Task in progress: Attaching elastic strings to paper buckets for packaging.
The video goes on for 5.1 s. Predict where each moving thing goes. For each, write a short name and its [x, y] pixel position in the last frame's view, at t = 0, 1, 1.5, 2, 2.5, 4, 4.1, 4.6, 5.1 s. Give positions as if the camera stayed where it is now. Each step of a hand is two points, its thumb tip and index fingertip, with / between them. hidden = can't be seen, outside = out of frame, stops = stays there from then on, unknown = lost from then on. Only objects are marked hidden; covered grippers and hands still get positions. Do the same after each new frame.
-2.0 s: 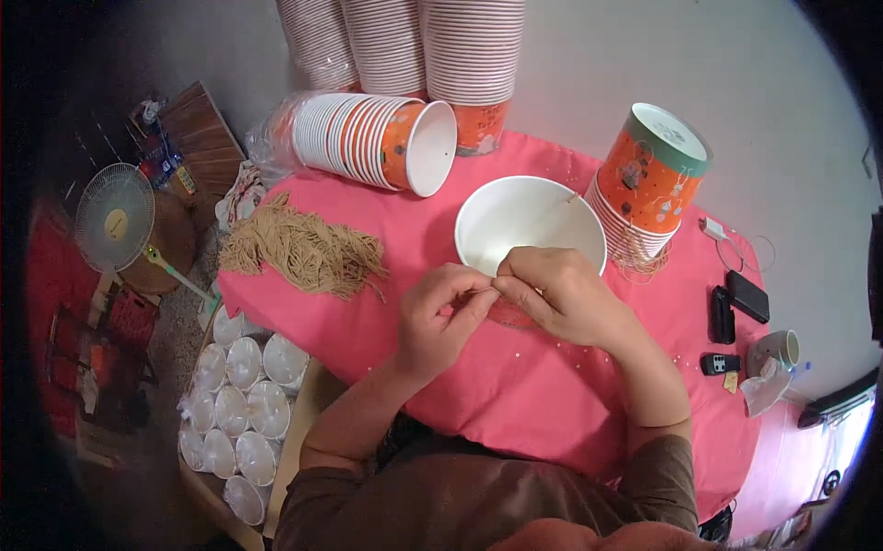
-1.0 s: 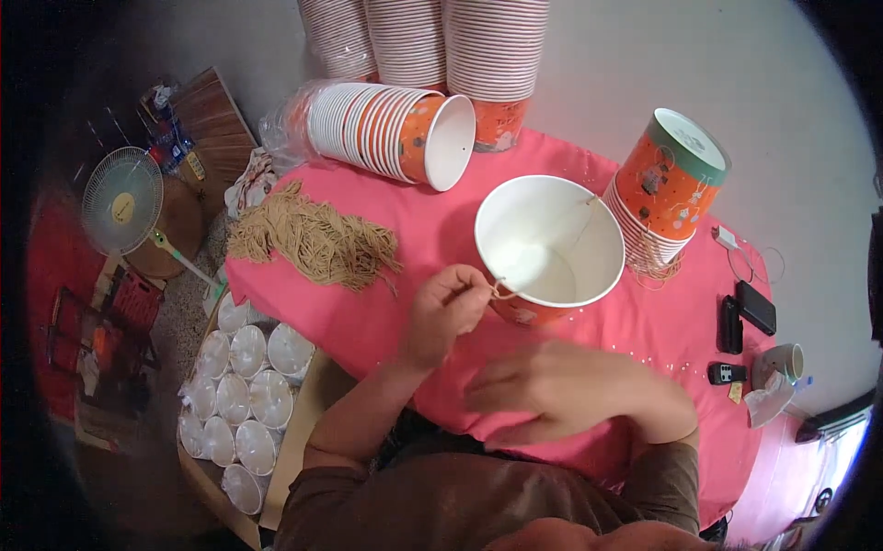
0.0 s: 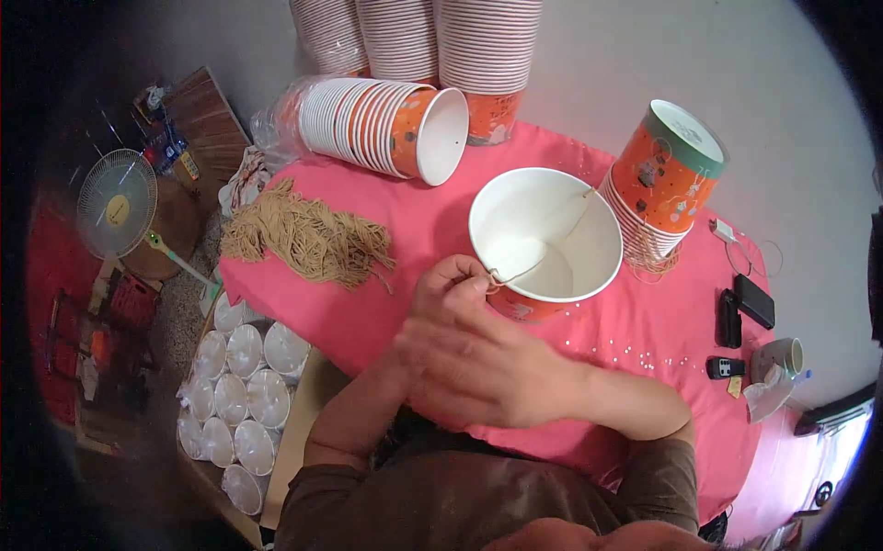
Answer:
orange paper bucket: [544, 242] [548, 230] [535, 241] [531, 232] [528, 237] [705, 116] [702, 115] [675, 156] [668, 164]
tan elastic string: [524, 271] [500, 276] [516, 267] [522, 275] [542, 256] hidden [748, 166] [716, 199] hidden
left hand: [484, 276]/[486, 276] [482, 280]/[493, 279] [484, 292]/[490, 288] [488, 278]/[491, 264] [487, 279]/[486, 273] [502, 241]/[502, 228] [506, 244]/[507, 232] stops
right hand: [444, 393]/[412, 361] [514, 295]/[520, 284] [544, 276]/[551, 253] [547, 284]/[548, 270] [591, 259]/[596, 237] [778, 88]/[766, 82] [765, 82]/[755, 88] [725, 127]/[726, 145] [728, 128]/[725, 143]

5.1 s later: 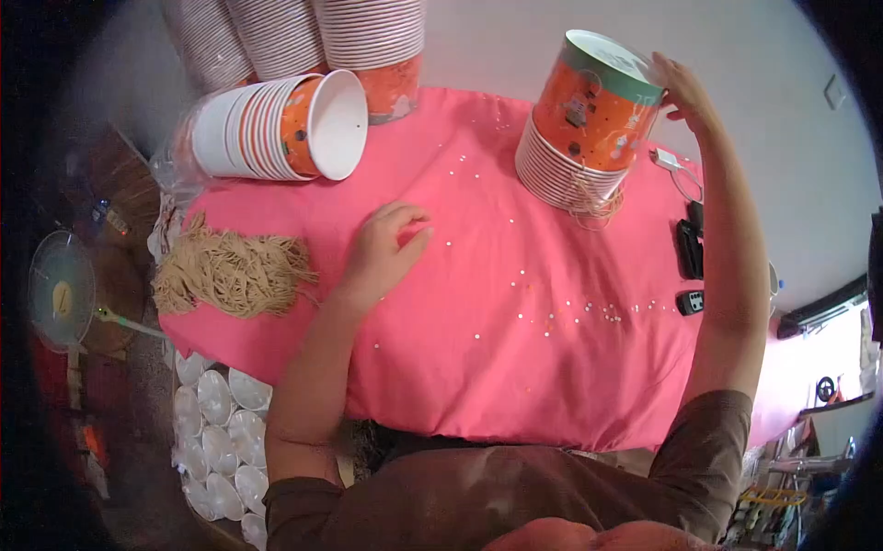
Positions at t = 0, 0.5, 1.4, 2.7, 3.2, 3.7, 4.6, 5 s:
orange paper bucket: [326, 125] [324, 128] [426, 194] [428, 191] [420, 193] [422, 193] [434, 191] [434, 191]
left hand: [431, 230]/[431, 215] [315, 175]/[295, 156] [323, 173]/[312, 160] [370, 195]/[363, 175] [381, 320]/[378, 299] [302, 248]/[298, 241] [395, 307]/[398, 309] [389, 329]/[381, 310]
right hand: [661, 57]/[658, 72] [383, 155]/[384, 112] [449, 215]/[438, 189] [424, 266]/[421, 242] [416, 262]/[431, 250] [419, 263]/[429, 248] [445, 311]/[398, 257] [441, 311]/[432, 295]

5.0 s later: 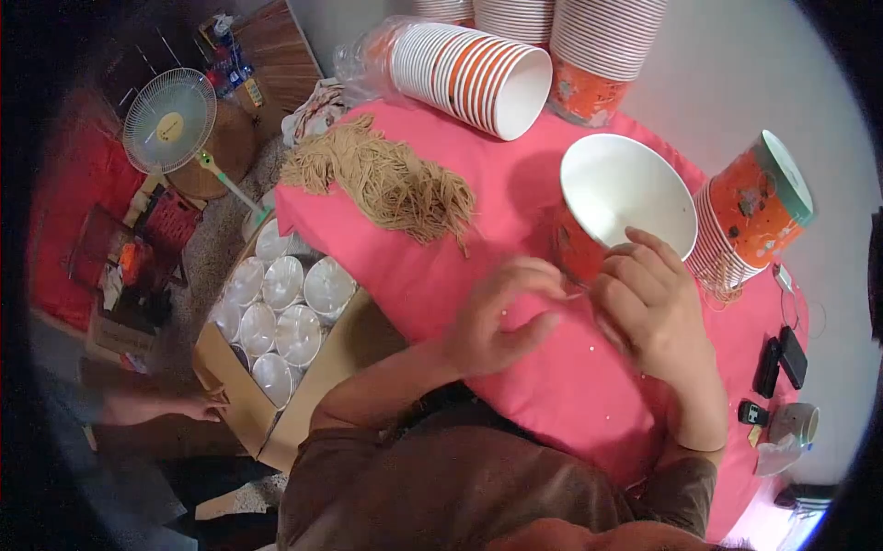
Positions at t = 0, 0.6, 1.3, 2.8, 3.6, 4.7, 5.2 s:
orange paper bucket: [621, 207] [621, 207] [621, 207] [635, 223] [638, 219] [648, 224] [648, 224]
tan elastic string: [575, 293] [532, 254] [589, 277] [550, 254] [576, 254] [681, 253] [582, 251]
left hand: [541, 301]/[545, 282] [298, 277]/[292, 266] [579, 297]/[589, 278] [540, 254]/[541, 253] [580, 257]/[575, 257] [517, 280]/[527, 269] [557, 281]/[573, 266]
right hand: [601, 307]/[606, 290] [622, 289]/[627, 272] [601, 310]/[607, 296] [677, 285]/[676, 274] [638, 258]/[639, 249] [844, 247]/[846, 243] [655, 260]/[646, 239]

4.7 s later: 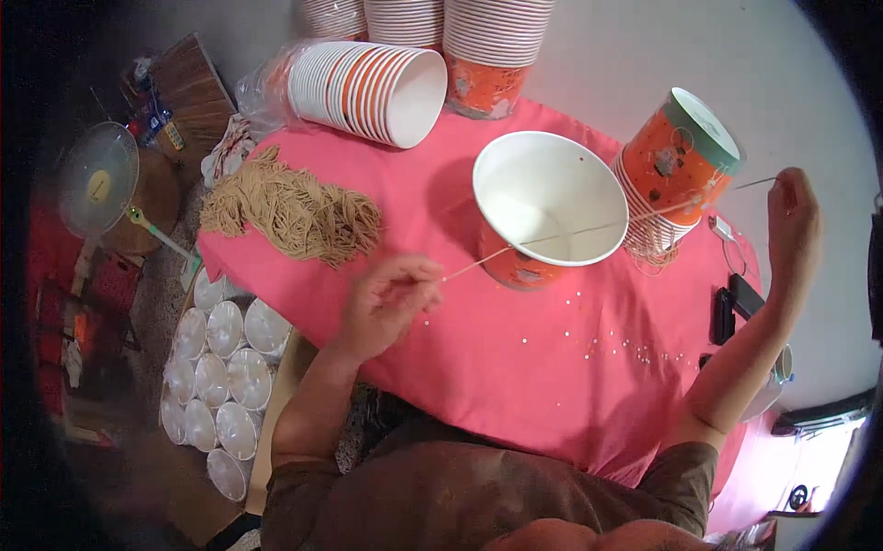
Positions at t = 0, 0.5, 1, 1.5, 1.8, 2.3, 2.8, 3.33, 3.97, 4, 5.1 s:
tan elastic string: [593, 229] [485, 248] [522, 246] [506, 230] [531, 231] [542, 248] [518, 250] [530, 251] [521, 269] [521, 269] [513, 264]
left hand: [427, 289]/[437, 276] [464, 284]/[477, 265] [478, 229]/[478, 228] [467, 235]/[467, 230] [519, 239]/[521, 220] [531, 254]/[539, 245] [504, 219]/[508, 224] [494, 229]/[497, 226] [500, 247]/[506, 243] [500, 249]/[506, 244] [500, 244]/[502, 236]
right hand: [780, 186]/[781, 181] [567, 241]/[554, 222] [561, 221]/[544, 202] [545, 232]/[546, 230] [552, 228]/[557, 230] [550, 241]/[538, 221] [547, 232]/[548, 214] [555, 225]/[560, 217] [531, 240]/[539, 234] [531, 239]/[539, 234] [522, 242]/[533, 247]

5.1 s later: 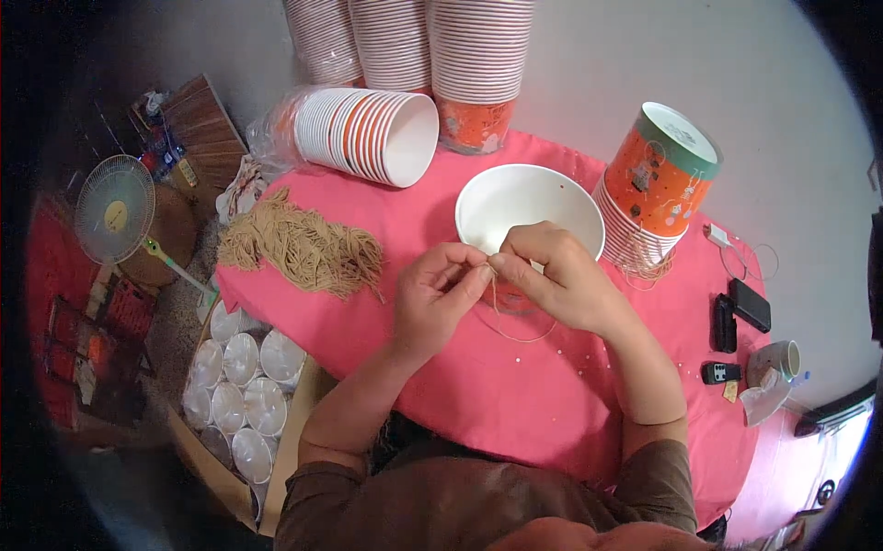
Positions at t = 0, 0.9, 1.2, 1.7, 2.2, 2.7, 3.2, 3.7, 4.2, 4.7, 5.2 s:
orange paper bucket: [527, 230] [527, 230] [527, 230] [527, 230] [527, 230] [527, 230] [527, 250] [532, 242] [506, 234] [514, 231] [514, 231]
tan elastic string: [494, 287] [481, 260] [486, 259] [498, 250] [498, 259] [497, 260] [538, 239] [538, 247] [528, 231] [505, 220] [488, 254]
left hand: [482, 270]/[484, 262] [460, 253]/[469, 260] [467, 257]/[476, 260] [463, 275]/[476, 267] [479, 260]/[480, 245] [485, 265]/[484, 256] [468, 280]/[469, 269] [512, 318]/[514, 282] [437, 206]/[441, 191] [523, 287]/[540, 255] [521, 307]/[537, 300]
right hand: [499, 266]/[511, 270] [492, 267]/[489, 256] [500, 265]/[499, 252] [530, 251]/[532, 236] [523, 274]/[520, 255] [532, 279]/[524, 254] [602, 223]/[604, 202] [594, 229]/[605, 215] [598, 321]/[603, 294] [587, 283]/[579, 266] [585, 261]/[578, 250]

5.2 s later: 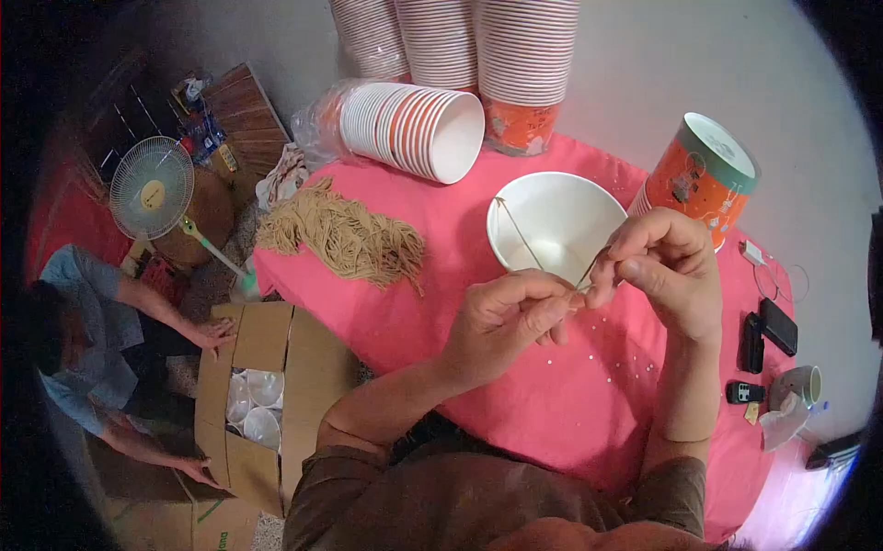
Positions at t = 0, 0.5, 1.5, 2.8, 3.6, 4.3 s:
orange paper bucket: [556, 236] [556, 236] [556, 236] [576, 221] [590, 245] [587, 222]
tan elastic string: [531, 252] [566, 251] [512, 246] [562, 207] [581, 236] [579, 225]
left hand: [560, 307]/[575, 301] [532, 300]/[538, 290] [545, 306]/[548, 300] [529, 292]/[535, 278] [522, 309]/[532, 298] [522, 285]/[520, 261]
right hand: [625, 265]/[620, 253] [638, 233]/[626, 200] [578, 299]/[572, 283] [581, 272]/[583, 267] [565, 303]/[568, 299] [564, 299]/[555, 283]

